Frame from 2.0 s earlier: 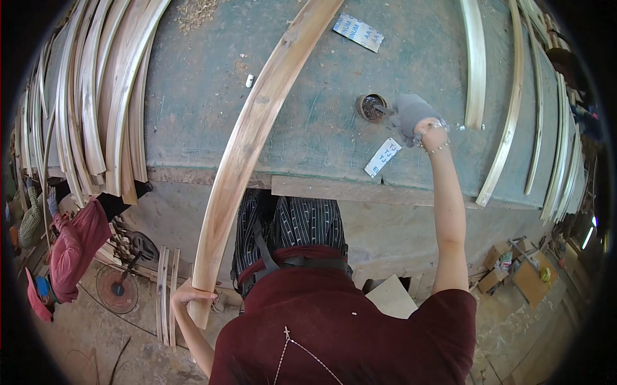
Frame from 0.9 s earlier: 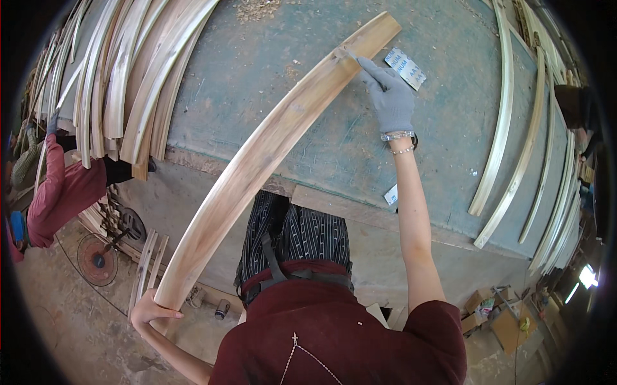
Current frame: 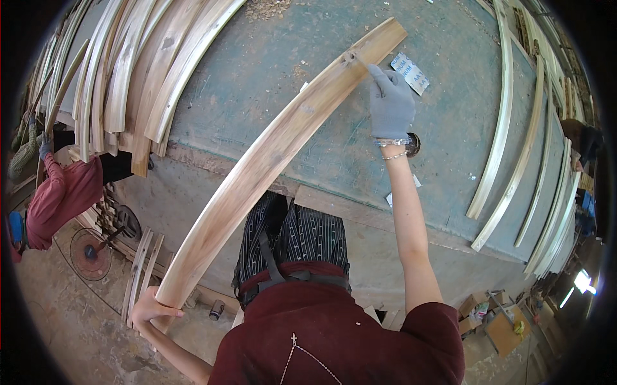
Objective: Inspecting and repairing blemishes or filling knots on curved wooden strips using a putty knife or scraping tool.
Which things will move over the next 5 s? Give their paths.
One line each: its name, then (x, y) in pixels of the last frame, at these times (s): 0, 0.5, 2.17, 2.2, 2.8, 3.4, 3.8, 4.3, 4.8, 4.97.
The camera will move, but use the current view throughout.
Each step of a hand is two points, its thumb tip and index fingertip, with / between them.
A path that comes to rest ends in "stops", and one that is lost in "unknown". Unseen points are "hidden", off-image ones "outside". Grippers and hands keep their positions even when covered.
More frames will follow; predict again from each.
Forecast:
wide curved wooden strip: (258, 167) (258, 169) (259, 172) (259, 172) (259, 174) (259, 173) (257, 174) (256, 165) (246, 162) (245, 163)
small metal putty knife: (367, 66) (364, 66) (361, 62) (361, 63) (363, 65) (349, 70) (350, 73) (395, 121) (387, 101) (391, 104)
left hand: (182, 317)/(174, 302) (183, 317)/(174, 302) (184, 317)/(179, 300) (184, 316)/(179, 301) (184, 314)/(179, 296) (184, 313)/(179, 296) (186, 311)/(182, 298) (164, 261)/(154, 246) (153, 264)/(141, 247) (151, 264)/(138, 247)
right hand: (376, 81)/(371, 67) (371, 83)/(368, 69) (370, 84)/(364, 68) (370, 83)/(365, 68) (373, 87)/(367, 67) (363, 87)/(359, 72) (360, 88)/(358, 73) (392, 113)/(398, 102) (382, 117)/(389, 102) (384, 117)/(389, 104)

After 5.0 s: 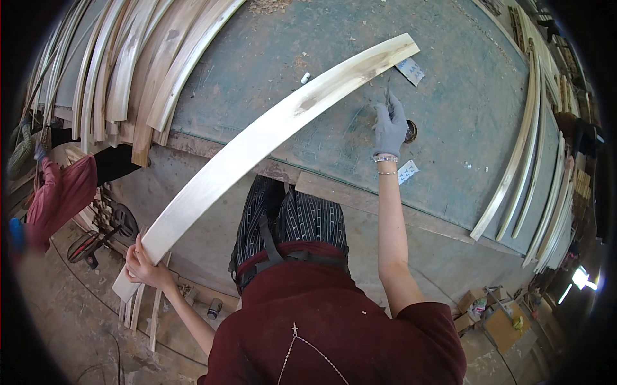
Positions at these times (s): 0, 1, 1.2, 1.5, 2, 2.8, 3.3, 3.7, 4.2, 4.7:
wide curved wooden strip: (245, 152) (283, 156) (283, 157) (286, 157) (285, 157) (290, 156) (288, 156) (289, 155) stops
small metal putty knife: (388, 93) (350, 61) (354, 63) (353, 62) (346, 63) (358, 62) (348, 63) (354, 55) (347, 60) (339, 73)
left hand: (149, 254)/(137, 236) (198, 289)/(196, 285) (197, 290)/(195, 286) (198, 289)/(196, 285) (196, 291)/(195, 286) (200, 291)/(199, 284) stops
right hand: (381, 105)/(385, 94) (360, 79)/(358, 62) (366, 81)/(362, 63) (364, 80)/(359, 62) (359, 81)/(351, 64) (369, 80)/(363, 63) (362, 84)/(355, 65) (367, 78)/(358, 60) (364, 79)/(354, 63) (357, 89)/(348, 73)

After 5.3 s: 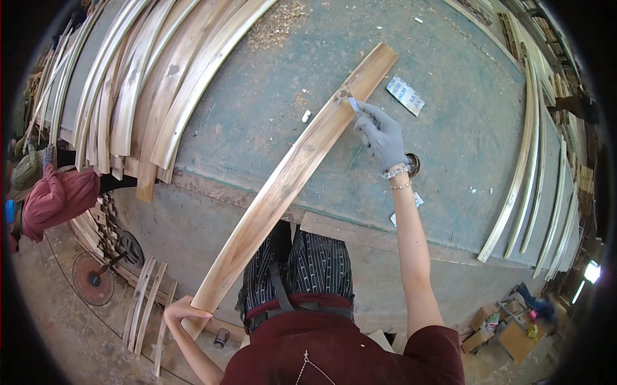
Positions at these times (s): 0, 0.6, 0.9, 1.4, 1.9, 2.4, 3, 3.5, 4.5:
wide curved wooden strip: (285, 181) (271, 182) (267, 178) (273, 175) (278, 177) (285, 172) (261, 225) stops
small metal putty knife: (355, 106) (357, 225) (355, 243) (398, 227) (411, 160) (430, 174) (347, 141) (326, 134) (326, 135)
left hand: (210, 317)/(207, 312) (226, 275)/(225, 269) (225, 270)/(226, 264) (233, 264)/(231, 262) (237, 264)/(233, 259) (260, 231)/(262, 226) (215, 335)/(212, 323) stops
right hand: (364, 122)/(357, 108) (355, 224)/(352, 219) (354, 246)/(354, 245) (401, 227)/(399, 223) (420, 153)/(420, 151) (437, 180)/(434, 181) (356, 162)/(354, 142) (340, 154)/(335, 137) (338, 157)/(332, 136)

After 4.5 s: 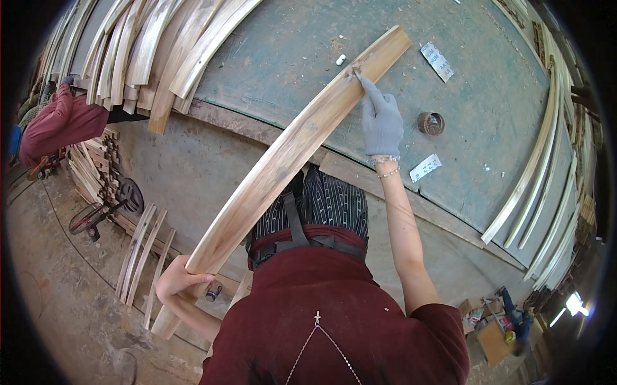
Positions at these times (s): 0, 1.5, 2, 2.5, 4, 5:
right hand: (369, 101)/(366, 80) (377, 95)/(377, 76) (377, 86)/(373, 75) (378, 84)/(369, 74) (362, 87)/(357, 76) (370, 76)/(365, 66)

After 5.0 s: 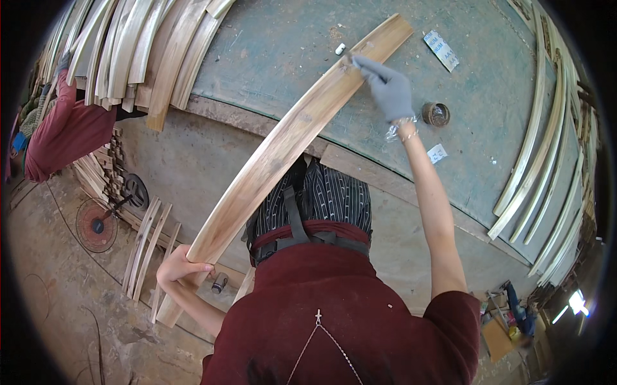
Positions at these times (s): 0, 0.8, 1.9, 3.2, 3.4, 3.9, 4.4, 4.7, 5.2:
wide curved wooden strip: (277, 154) (279, 154) (253, 115) (290, 136) (294, 147) (306, 144) (305, 141) (301, 138) (299, 138)
small metal putty knife: (355, 63) (344, 77) (335, 168) (353, 161) (365, 139) (392, 51) (393, 63) (410, 86) (400, 70)
left hand: (212, 268)/(213, 259) (214, 265)/(215, 254) (202, 165)/(200, 140) (246, 211)/(244, 199) (250, 239)/(250, 226) (238, 261)/(239, 251) (238, 256)/(239, 249) (235, 255)/(236, 250) (232, 251)/(232, 245)
right hand: (373, 65)/(368, 55) (362, 75)/(356, 62) (328, 158)/(323, 153) (356, 156)/(345, 144) (366, 140)/(359, 121) (399, 77)/(399, 57) (397, 88)/(400, 66) (414, 100)/(414, 78) (412, 74)/(405, 67)

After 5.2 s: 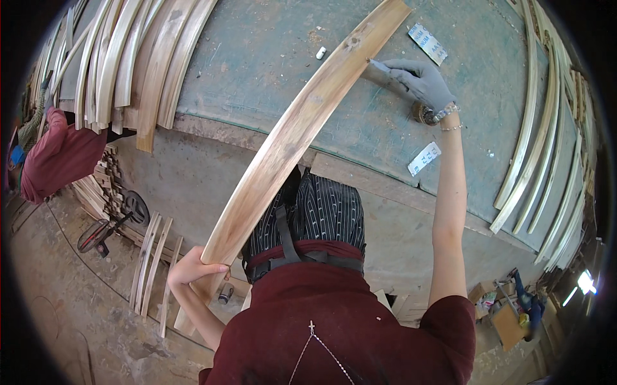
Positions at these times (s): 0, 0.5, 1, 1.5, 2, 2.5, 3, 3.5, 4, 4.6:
wide curved wooden strip: (285, 149) (285, 149) (285, 149) (285, 149) (286, 150) (285, 149) (284, 149) (284, 152) (299, 159) (305, 183)
small metal putty knife: (383, 68) (370, 47) (363, 48) (366, 46) (365, 49) (364, 49) (360, 48) (349, 58) (364, 73) (331, 108)
right hand: (396, 72)/(387, 65) (385, 60)/(375, 45) (381, 68)/(372, 50) (382, 66)/(374, 49) (383, 68)/(374, 49) (380, 69)/(373, 52) (377, 68)/(369, 50) (369, 77)/(362, 56) (365, 92)/(363, 78) (342, 122)/(339, 107)

